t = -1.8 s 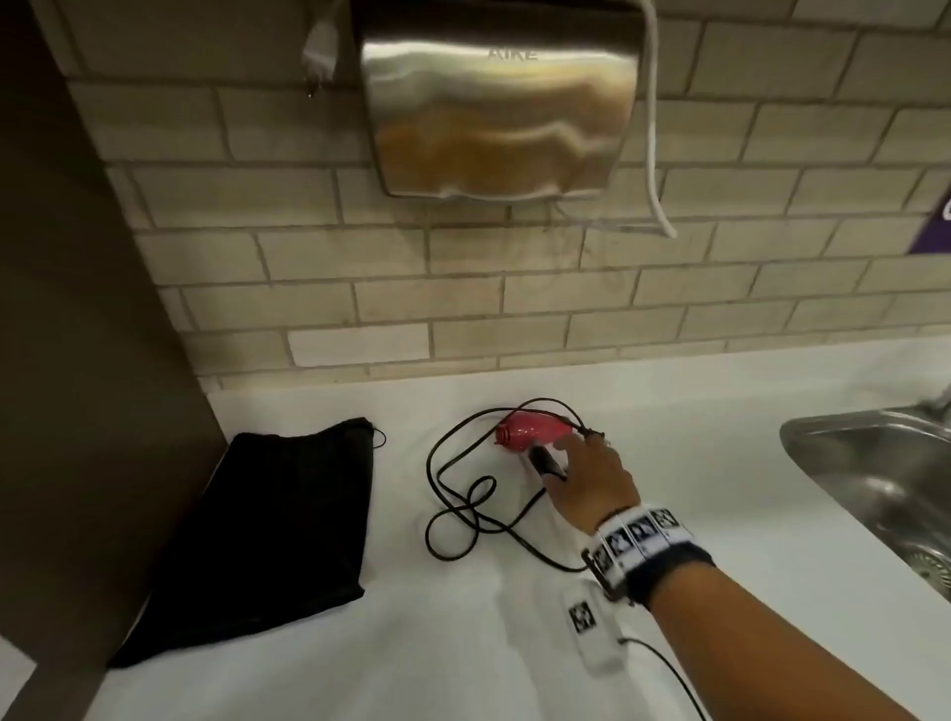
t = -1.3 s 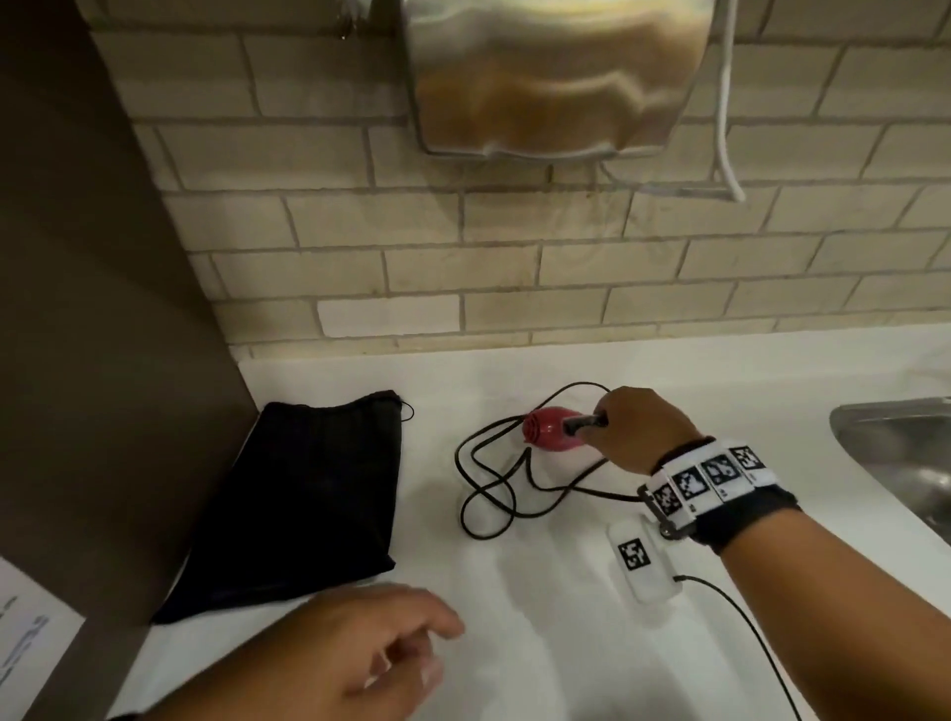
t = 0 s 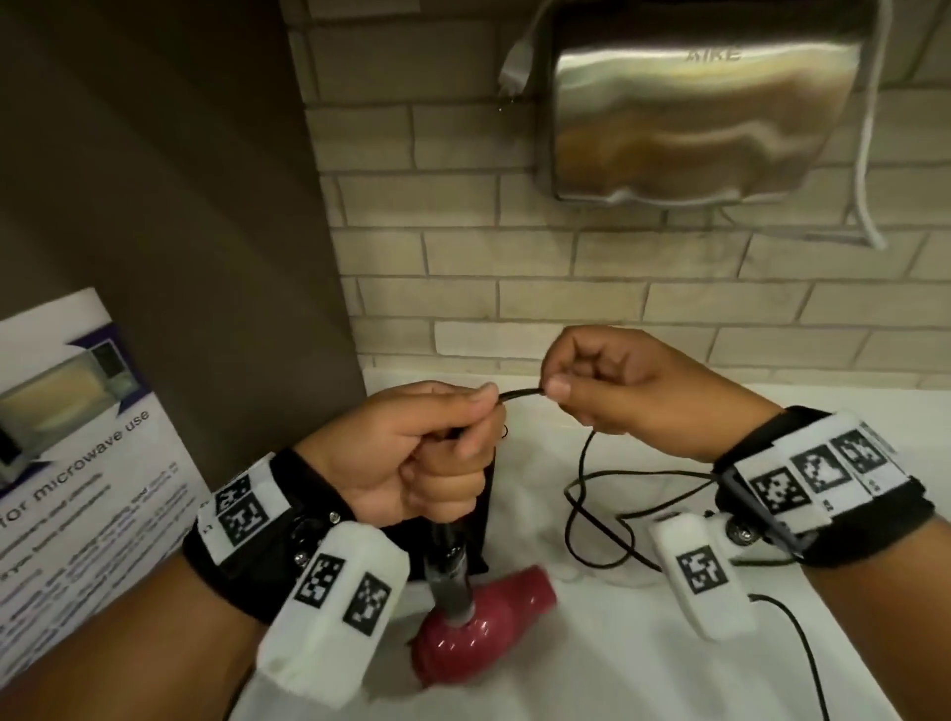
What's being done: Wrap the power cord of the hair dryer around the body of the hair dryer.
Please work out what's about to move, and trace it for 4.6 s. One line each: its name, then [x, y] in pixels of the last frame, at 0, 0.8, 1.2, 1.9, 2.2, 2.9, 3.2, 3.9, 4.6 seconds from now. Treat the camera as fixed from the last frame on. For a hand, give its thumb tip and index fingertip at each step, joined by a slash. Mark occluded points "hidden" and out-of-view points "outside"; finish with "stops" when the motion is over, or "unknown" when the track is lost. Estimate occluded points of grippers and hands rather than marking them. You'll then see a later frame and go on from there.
red hair dryer with black cord: [473, 629] [452, 540] [512, 650] [426, 555] [500, 654] [416, 565] [489, 645] [471, 525] [546, 616]
left hand: [499, 392]/[469, 448] [509, 372]/[551, 422] [464, 339]/[444, 402] [502, 369]/[510, 461] [467, 355]/[430, 429] [502, 387]/[511, 465] [491, 368]/[468, 451] [435, 302]/[453, 349] [438, 308]/[420, 385]
right hand: [546, 388]/[553, 394] [489, 415]/[486, 419] [532, 384]/[521, 401] [511, 387]/[513, 384] [526, 397]/[534, 411] [508, 416]/[506, 419] [511, 385]/[525, 379] [526, 511]/[568, 532] [550, 411]/[555, 428]

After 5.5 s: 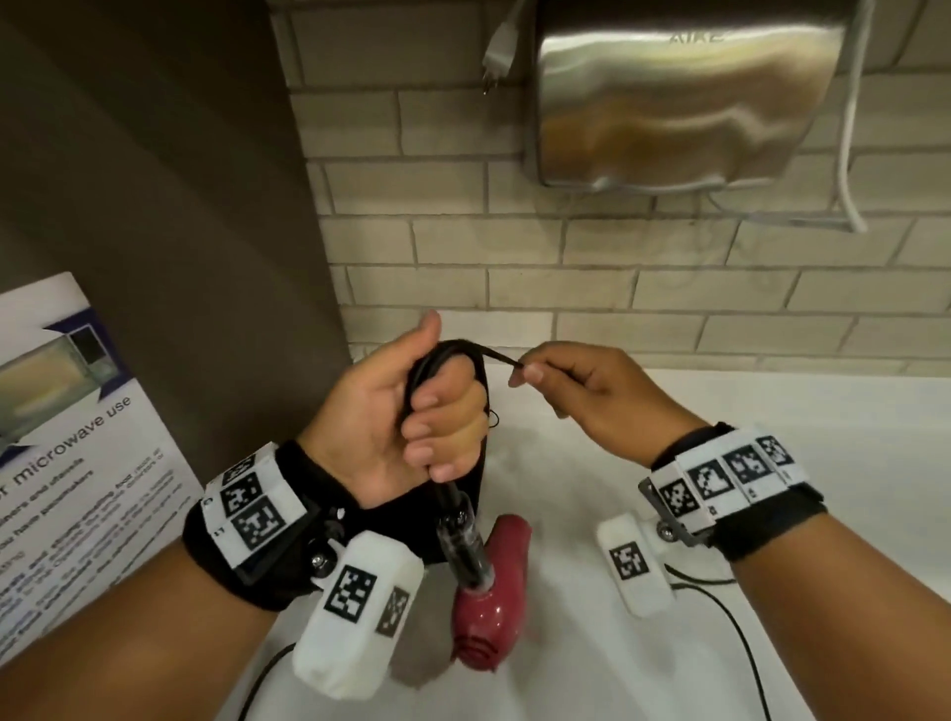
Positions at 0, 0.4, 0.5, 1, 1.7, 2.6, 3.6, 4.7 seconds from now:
red hair dryer with black cord: [490, 599] [423, 501] [406, 504] [460, 628] [465, 559] [496, 568] [508, 549] [438, 512]
left hand: [444, 313]/[421, 399] [443, 319]/[463, 361] [484, 357]/[481, 412] [415, 312]/[391, 393] [512, 345]/[519, 433] [532, 382]/[538, 394] [504, 350]/[506, 372] [468, 375]/[462, 385]
right hand: [527, 366]/[513, 385] [511, 472]/[529, 483] [507, 447]/[516, 449] [531, 384]/[520, 404] [496, 438]/[498, 426] [549, 371]/[541, 344] [542, 330]/[514, 341] [604, 381]/[598, 386]

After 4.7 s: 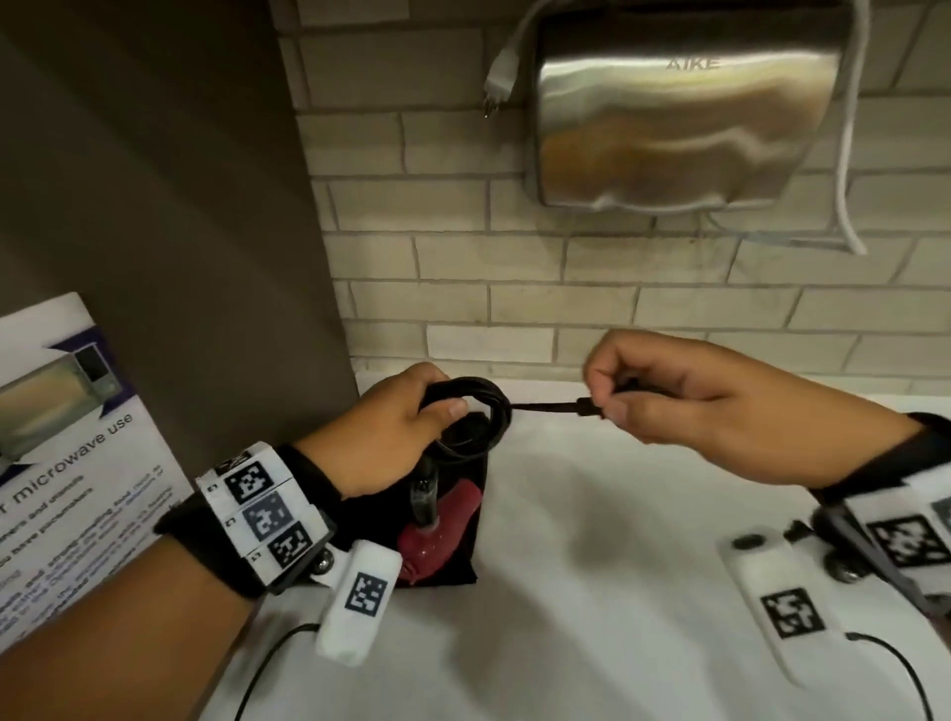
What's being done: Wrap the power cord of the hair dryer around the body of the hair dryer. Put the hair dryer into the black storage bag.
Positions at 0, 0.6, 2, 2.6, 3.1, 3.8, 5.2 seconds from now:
red hair dryer with black cord: [435, 534] [508, 581] [507, 569] [503, 568] [508, 555] [535, 573] [556, 511]
left hand: [467, 394]/[461, 404] [508, 373]/[505, 390] [508, 419]/[520, 400] [512, 416]/[523, 397] [513, 424]/[527, 411] [558, 405]/[555, 411] [400, 515]/[415, 510]
right hand: [603, 404]/[596, 410] [546, 432]/[537, 418] [540, 416]/[545, 381] [542, 421]/[542, 372] [539, 439]/[538, 377] [575, 433]/[604, 399] [624, 447]/[620, 447]

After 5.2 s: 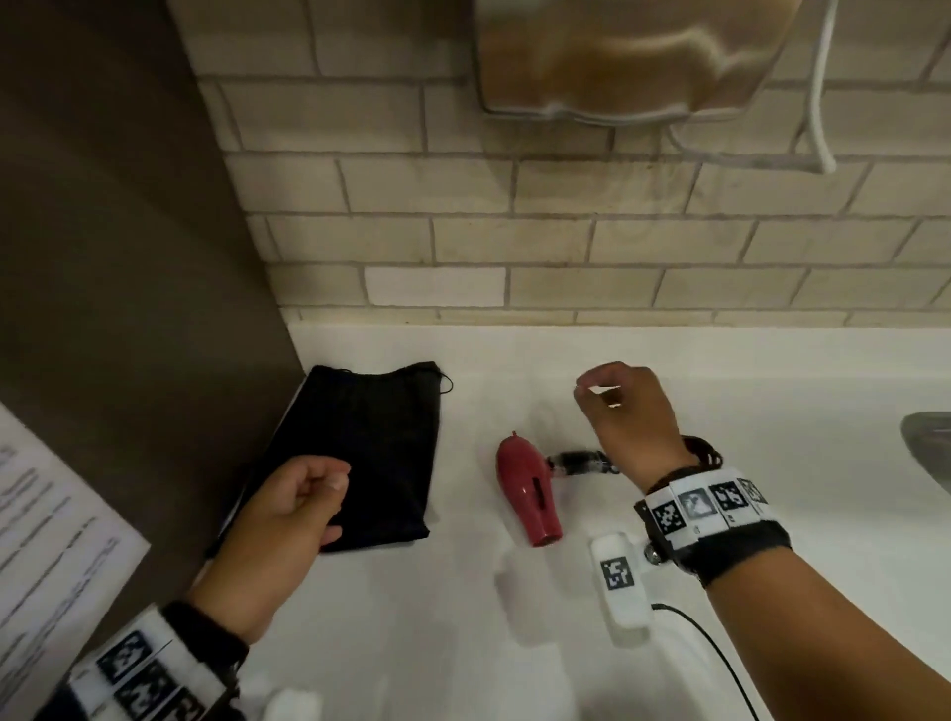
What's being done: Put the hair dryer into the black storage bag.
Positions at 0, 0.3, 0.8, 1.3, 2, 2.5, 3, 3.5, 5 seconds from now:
black drawstring storage bag: [364, 450] [364, 450] [356, 470] [325, 446] [354, 456] [372, 416] [431, 450] [396, 463] [375, 478]
left hand: [337, 478]/[355, 472] [326, 482]/[339, 475] [336, 399]/[343, 408] [354, 356]/[369, 345] [325, 406]/[386, 370] [332, 377]/[289, 415] [358, 475]/[415, 391] [341, 460]/[372, 367] [495, 540]/[494, 403]
right hand: [579, 391]/[575, 391] [395, 440]/[402, 428] [386, 432]/[391, 387] [436, 358]/[423, 342] [431, 393]/[406, 417] [437, 471]/[411, 340] [471, 511]/[453, 401] [627, 483]/[612, 434] [484, 425]/[478, 445]

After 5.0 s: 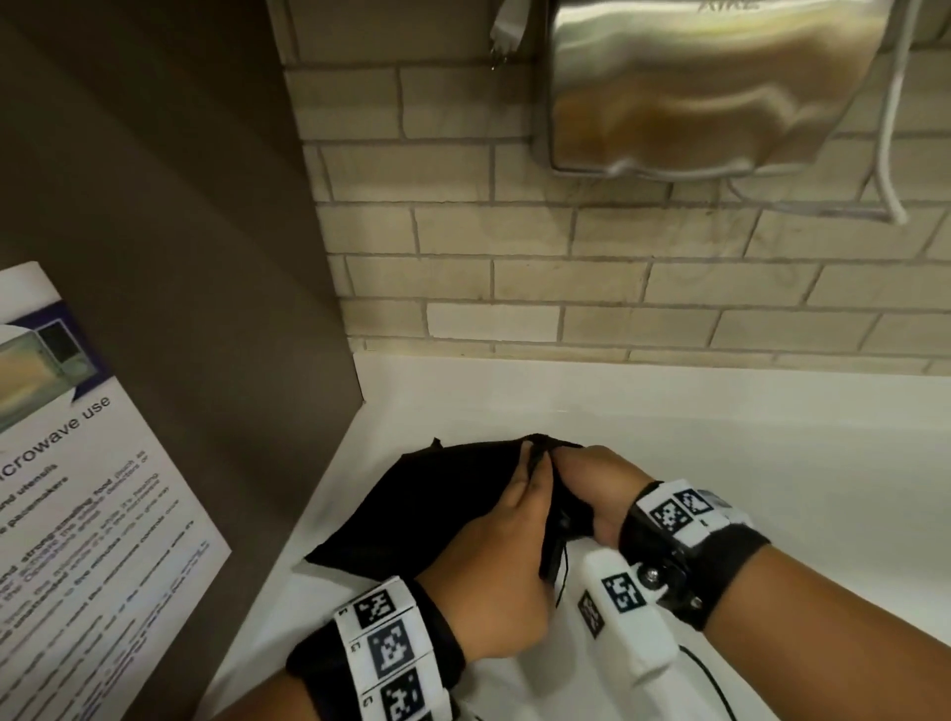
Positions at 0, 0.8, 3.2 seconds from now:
black drawstring storage bag: [438, 502] [461, 456] [423, 495]
left hand: [552, 574]/[553, 437] [454, 367]/[427, 386] [389, 380]/[378, 365]
right hand: [539, 458]/[532, 477] [531, 382]/[511, 388] [492, 408]/[491, 386]

